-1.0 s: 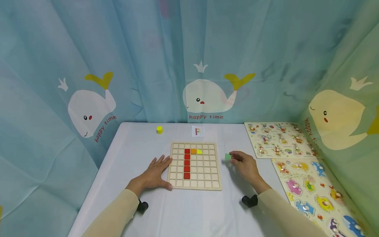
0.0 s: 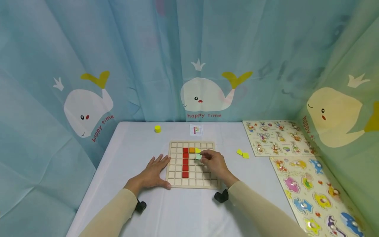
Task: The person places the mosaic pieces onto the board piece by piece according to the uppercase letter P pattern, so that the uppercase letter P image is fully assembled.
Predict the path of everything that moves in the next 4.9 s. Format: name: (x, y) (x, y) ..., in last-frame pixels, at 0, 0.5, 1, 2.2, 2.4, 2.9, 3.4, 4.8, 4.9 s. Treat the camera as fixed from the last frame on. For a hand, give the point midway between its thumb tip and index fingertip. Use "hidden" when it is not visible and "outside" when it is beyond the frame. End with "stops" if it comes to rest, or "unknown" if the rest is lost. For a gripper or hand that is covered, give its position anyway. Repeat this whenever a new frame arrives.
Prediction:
green square mosaic tile: (198, 157) (192, 161) stops
yellow quarter-circle mosaic tile: (239, 152) (239, 152) (239, 152) (239, 152) (239, 152) (239, 152) (239, 152) (231, 157) (230, 156)
right hand: (208, 157) (201, 162) (201, 162) (208, 154) (217, 151) (244, 147) (246, 152) (238, 158) (237, 157)

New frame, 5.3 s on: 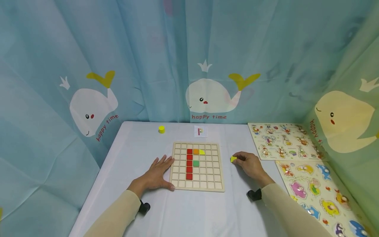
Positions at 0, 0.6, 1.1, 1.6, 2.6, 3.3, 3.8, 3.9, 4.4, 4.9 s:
yellow quarter-circle mosaic tile: (233, 159) (219, 155) (204, 160) (202, 162) stops
right hand: (241, 159) (227, 154) (213, 160) (210, 162) (210, 164) (212, 159) (233, 156) (239, 156) (254, 164) (254, 165)

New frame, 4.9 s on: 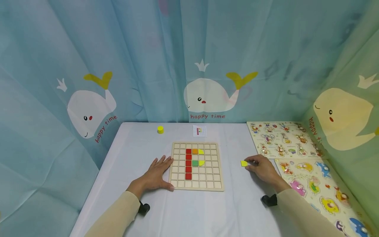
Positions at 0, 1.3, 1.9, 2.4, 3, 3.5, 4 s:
yellow square mosaic tile: (245, 163) (230, 153) (207, 152) (202, 155) stops
right hand: (253, 164) (240, 152) (216, 151) (211, 155) stops

